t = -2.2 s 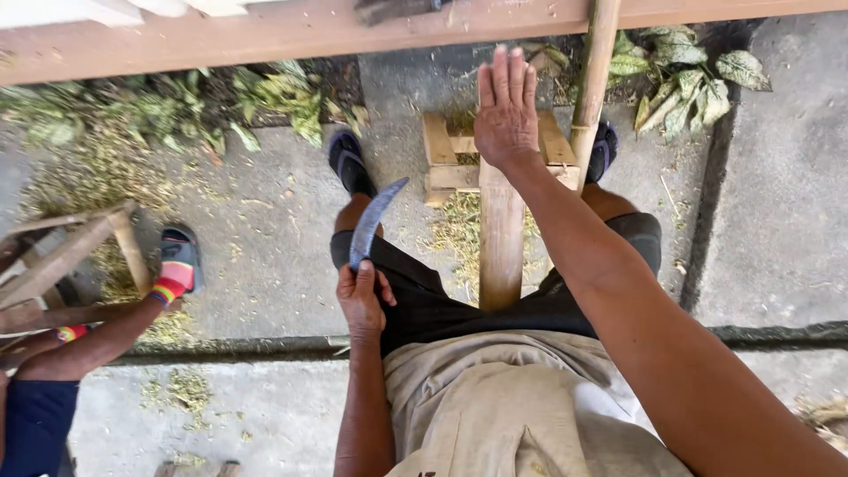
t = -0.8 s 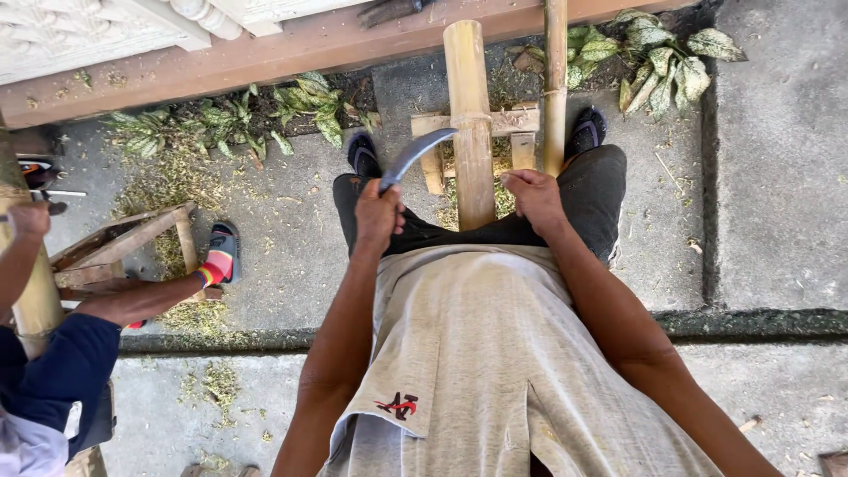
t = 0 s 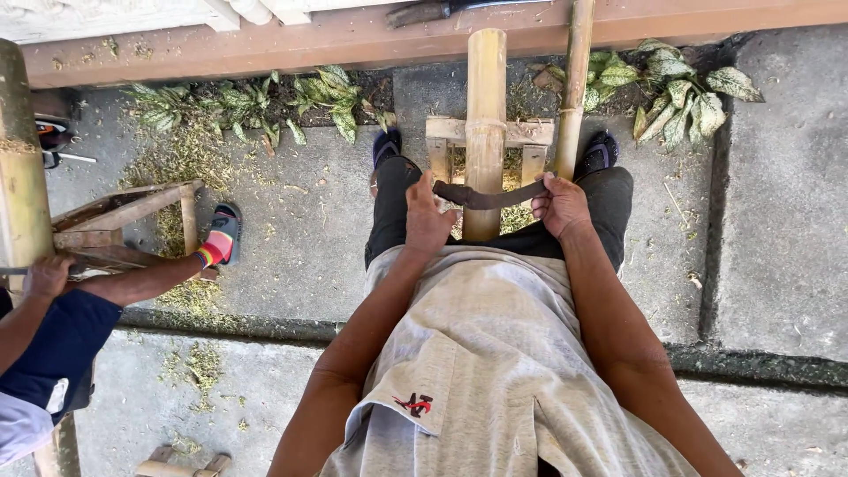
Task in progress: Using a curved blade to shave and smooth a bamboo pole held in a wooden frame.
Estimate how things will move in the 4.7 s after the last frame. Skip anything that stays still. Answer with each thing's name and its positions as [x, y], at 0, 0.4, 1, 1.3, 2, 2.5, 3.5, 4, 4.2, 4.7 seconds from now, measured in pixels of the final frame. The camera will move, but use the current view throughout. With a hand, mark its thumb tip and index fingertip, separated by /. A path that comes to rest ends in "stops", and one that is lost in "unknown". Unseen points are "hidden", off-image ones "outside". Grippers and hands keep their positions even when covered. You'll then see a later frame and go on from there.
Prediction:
curved dark metal blade: [486, 200] [486, 207] [489, 186] [484, 142] [482, 98] [486, 95] [488, 86] [485, 84] [484, 79] [486, 94]
left hand: [458, 213]/[431, 172] [455, 198]/[439, 186] [456, 174]/[453, 178] [466, 135]/[455, 137] [465, 84]/[460, 93] [472, 76]/[462, 75] [473, 75]/[467, 74] [469, 71]/[465, 74] [470, 72]/[469, 76] [469, 83]/[463, 84]
right hand: [549, 172]/[538, 178] [551, 176]/[540, 181] [552, 160]/[542, 164] [544, 120]/[536, 129] [525, 81]/[522, 89] [528, 82]/[527, 88] [529, 82]/[526, 85] stops

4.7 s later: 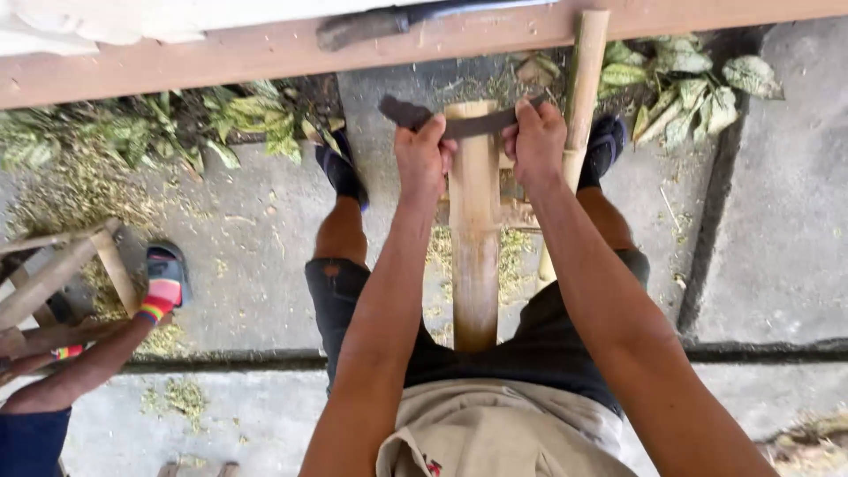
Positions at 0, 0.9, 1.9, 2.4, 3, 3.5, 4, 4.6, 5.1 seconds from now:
curved dark metal blade: [465, 127] [471, 117] [466, 120] [462, 107] [463, 117] [466, 115] [448, 117] [337, 276] [364, 284]
left hand: [441, 116]/[434, 115] [451, 111]/[443, 115] [444, 107]/[444, 119] [444, 114]/[438, 119] [438, 107]/[440, 117] [442, 109]/[442, 118] [423, 107]/[420, 107] [301, 292]/[309, 298] [329, 296]/[333, 297]
right hand: [523, 102]/[519, 107] [529, 106]/[525, 116] [528, 93]/[525, 102] [528, 102]/[528, 113] [527, 92]/[522, 89] [528, 99]/[528, 103] [509, 89]/[504, 98] [450, 215]/[451, 174] [461, 294]/[451, 269]

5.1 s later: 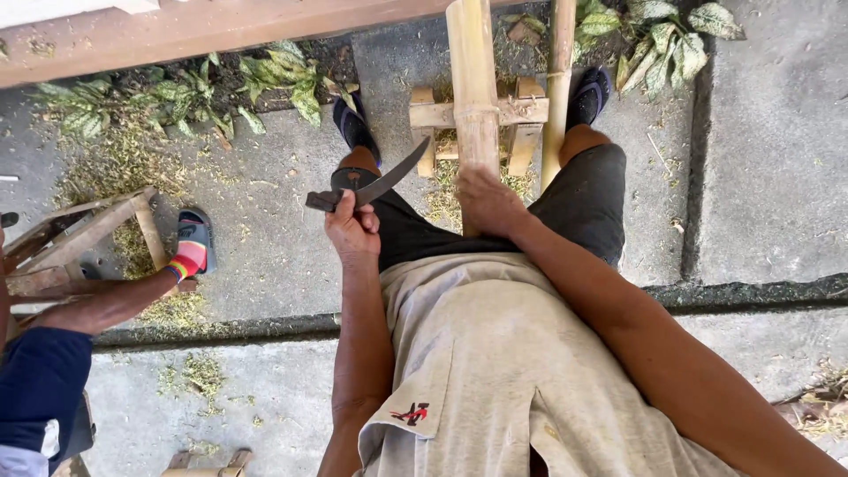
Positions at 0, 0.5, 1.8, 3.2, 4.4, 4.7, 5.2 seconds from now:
curved dark metal blade: [379, 186] [393, 183] [475, 125] [473, 136] stops
left hand: [347, 193]/[351, 197] [366, 187]/[370, 193] [448, 115]/[447, 116] [450, 123]/[448, 123] [451, 126]/[451, 131] [455, 128]/[451, 132] [458, 121]/[450, 118]
right hand: [467, 214]/[459, 194] [480, 162]/[482, 123] [514, 112]/[511, 114] [512, 114]/[513, 115] [516, 123]/[516, 122] [518, 132]/[517, 136] [517, 133]/[515, 134]

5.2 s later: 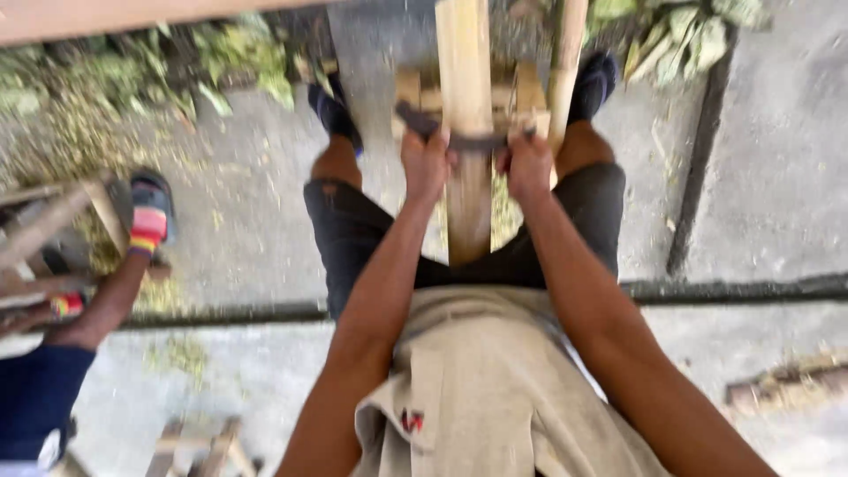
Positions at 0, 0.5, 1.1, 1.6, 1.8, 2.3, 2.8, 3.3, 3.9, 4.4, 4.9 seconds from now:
left hand: [443, 126]/[434, 121] [442, 114]/[437, 117] [441, 141]/[438, 136] [442, 127]/[434, 122] [446, 132]/[443, 139] [442, 133]/[438, 140] [438, 135]/[436, 138] [439, 124]/[433, 123] [439, 134]/[426, 119] [438, 135]/[435, 142] [438, 147]/[441, 151]
right hand: [512, 130]/[510, 131] [510, 114]/[507, 112] [505, 130]/[503, 138] [506, 130]/[504, 134] [507, 124]/[503, 130] [508, 132]/[507, 139] [506, 130]/[502, 138] [505, 122]/[502, 127] [502, 128]/[495, 129] [498, 139]/[496, 138] [503, 137]/[501, 144]

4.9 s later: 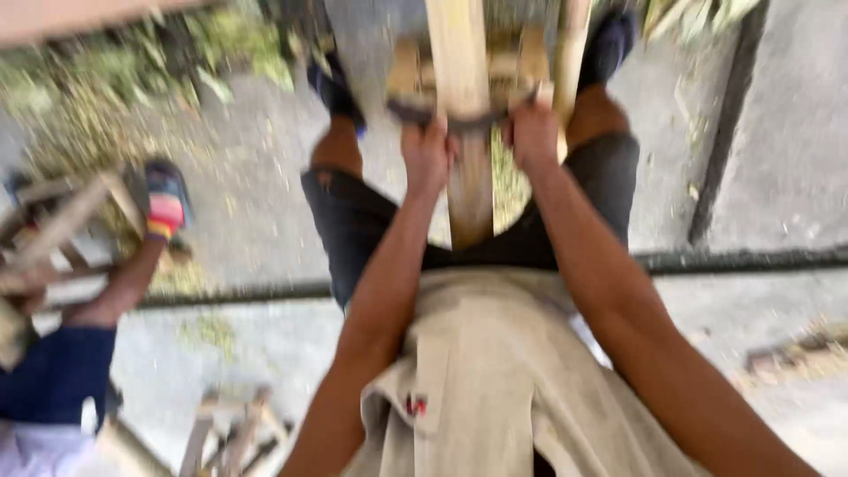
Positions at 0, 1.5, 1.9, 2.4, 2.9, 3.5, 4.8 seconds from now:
curved dark metal blade: [461, 125] [462, 97] [469, 100] [464, 87] [464, 65] [469, 80] [462, 97]
left hand: [441, 120]/[444, 124] [438, 95]/[435, 103] [443, 85]/[441, 94] [437, 119]/[428, 79] [441, 86]/[429, 87] [446, 100]/[435, 98] [438, 107]/[432, 110]
right hand: [512, 105]/[510, 113] [518, 81]/[514, 94] [523, 71]/[522, 81] [512, 56]/[509, 68] [501, 58]/[509, 60] [506, 81]/[507, 72] [498, 90]/[511, 91]

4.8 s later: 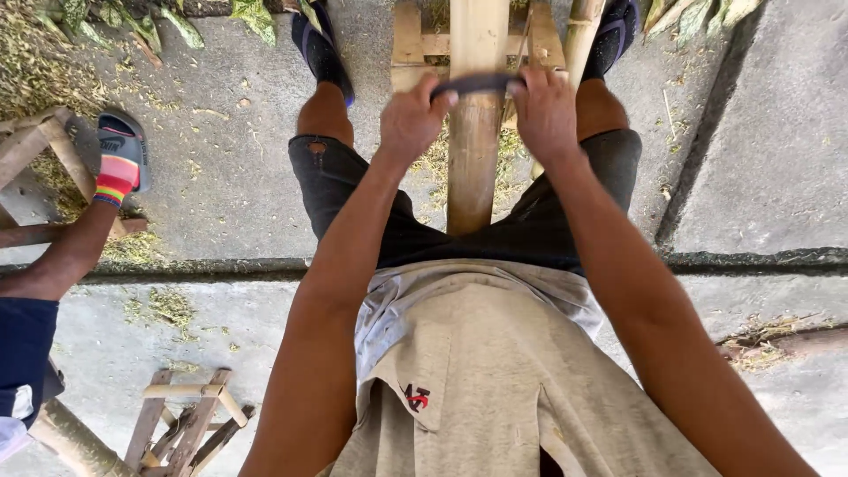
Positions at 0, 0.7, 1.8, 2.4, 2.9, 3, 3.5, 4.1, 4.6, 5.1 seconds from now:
curved dark metal blade: [476, 82] [469, 77] [472, 83] [470, 110] [479, 107] [481, 105] [476, 116] [474, 111] [475, 111] [479, 116]
left hand: [452, 90]/[443, 93] [449, 93]/[435, 93] [447, 101]/[432, 98] [436, 98]/[445, 113] [439, 93]/[444, 105] [439, 95]/[449, 111] [440, 95]/[449, 112] [440, 85]/[445, 101] [444, 85]/[450, 102] [447, 80]/[451, 98]
right hand: [513, 78]/[524, 79] [506, 88]/[520, 76] [508, 87]/[521, 72] [526, 104]/[521, 95] [525, 74]/[525, 85] [525, 69]/[525, 79] [524, 83]/[521, 96] [526, 86]/[523, 101] [525, 87]/[524, 98] [529, 72]/[526, 86]

